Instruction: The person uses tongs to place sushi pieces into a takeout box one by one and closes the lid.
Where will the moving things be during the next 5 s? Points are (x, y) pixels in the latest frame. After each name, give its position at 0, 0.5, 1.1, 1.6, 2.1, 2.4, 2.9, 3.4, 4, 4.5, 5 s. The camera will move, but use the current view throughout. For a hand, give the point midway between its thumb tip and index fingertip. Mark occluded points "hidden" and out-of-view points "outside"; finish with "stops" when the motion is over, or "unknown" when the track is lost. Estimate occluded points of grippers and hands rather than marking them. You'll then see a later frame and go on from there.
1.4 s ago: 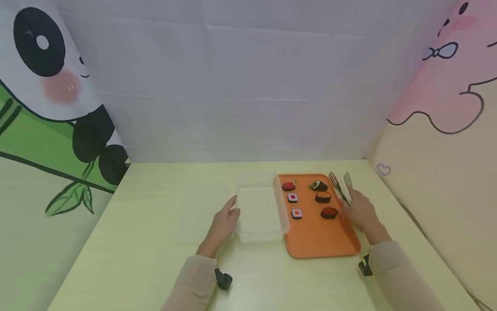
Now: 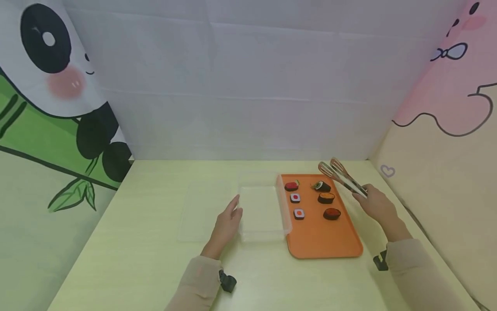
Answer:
metal tongs: (346, 180) (327, 179) (315, 186) (316, 183) (316, 178) (316, 174) (294, 180) (280, 182) (303, 178) (321, 192) (321, 198)
red nigiri sushi: (291, 186) (291, 186) (291, 186) (290, 182) (287, 174) (287, 168) (264, 178) (250, 184) (253, 193) stops
right hand: (349, 191) (333, 189) (320, 188) (322, 190) (323, 186) (323, 182) (303, 185) (288, 186) (311, 183) (328, 196) (328, 203)

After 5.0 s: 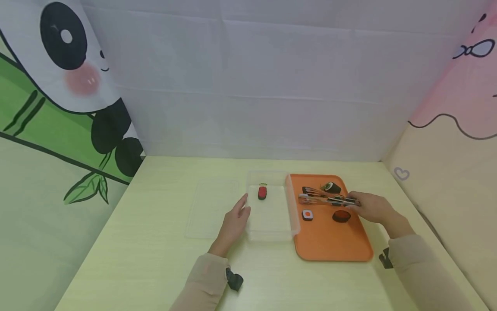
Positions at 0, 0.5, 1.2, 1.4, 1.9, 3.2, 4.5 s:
metal tongs: (331, 199) (331, 194) (309, 179) (308, 181) (318, 183) (336, 208) (319, 192)
square maki with magenta center: (304, 198) (304, 190) (284, 176) (282, 178) (279, 187) stops
square maki with orange center: (308, 214) (308, 214) (308, 214) (308, 214) (308, 214) (307, 206) (282, 207)
right hand: (338, 204) (339, 201) (318, 187) (315, 187) (326, 189) (348, 215) (327, 196)

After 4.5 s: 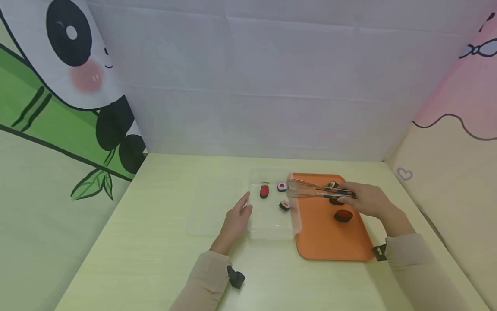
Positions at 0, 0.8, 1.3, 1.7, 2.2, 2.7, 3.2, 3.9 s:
metal tongs: (322, 191) (367, 195) (367, 199) (369, 190) (358, 190) (338, 180) (294, 194) (295, 193)
cone hand roll sushi: (333, 186) (333, 186) (333, 186) (333, 186) (332, 186) (307, 176) (264, 196) (263, 205)
right hand: (330, 196) (375, 202) (376, 205) (375, 198) (364, 196) (347, 187) (305, 196) (306, 195)

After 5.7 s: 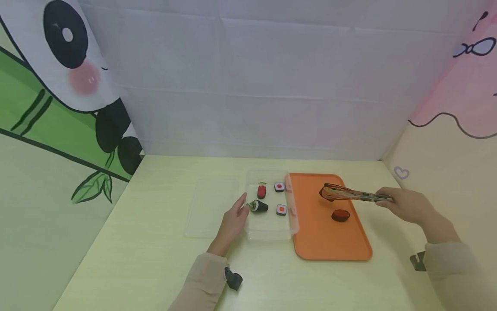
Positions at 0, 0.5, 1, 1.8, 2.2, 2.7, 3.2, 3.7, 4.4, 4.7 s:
metal tongs: (358, 195) (332, 192) (317, 205) (334, 200) (363, 203) (371, 211) (365, 209) (345, 197) (291, 206) (283, 212)
orange-topped gunkan sushi: (328, 193) (299, 192) (287, 208) (282, 226) stops
red-topped gunkan sushi: (340, 215) (340, 215) (340, 215) (340, 215) (340, 215) (340, 215) (335, 211) (312, 198) (263, 211) (257, 218)
right hand: (366, 201) (344, 196) (330, 207) (344, 204) (372, 208) (381, 216) (374, 215) (355, 202) (305, 208) (296, 214)

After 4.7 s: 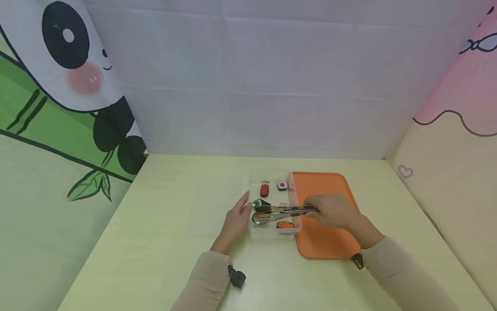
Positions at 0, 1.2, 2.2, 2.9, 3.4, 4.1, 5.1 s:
metal tongs: (286, 212) (330, 176) (362, 185) (366, 197) (366, 198) (369, 203) (369, 203)
right hand: (299, 213) (333, 187) (360, 199) (366, 209) (364, 201) (290, 178) (221, 197)

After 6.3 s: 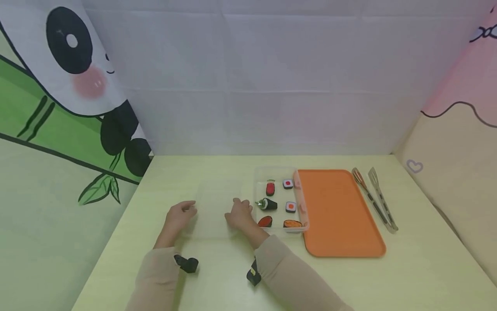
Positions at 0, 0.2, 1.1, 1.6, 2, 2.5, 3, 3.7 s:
clear plastic lid: (217, 208) (214, 210) (241, 189) (266, 174) (278, 169) (282, 173) (281, 183) (278, 197)
left hand: (189, 204) (186, 202) (214, 188) (235, 175) (245, 170) (247, 171) (250, 174) (250, 187)
right hand: (224, 206) (223, 200) (257, 183) (284, 174) (296, 170) (301, 171) (295, 175) (292, 189)

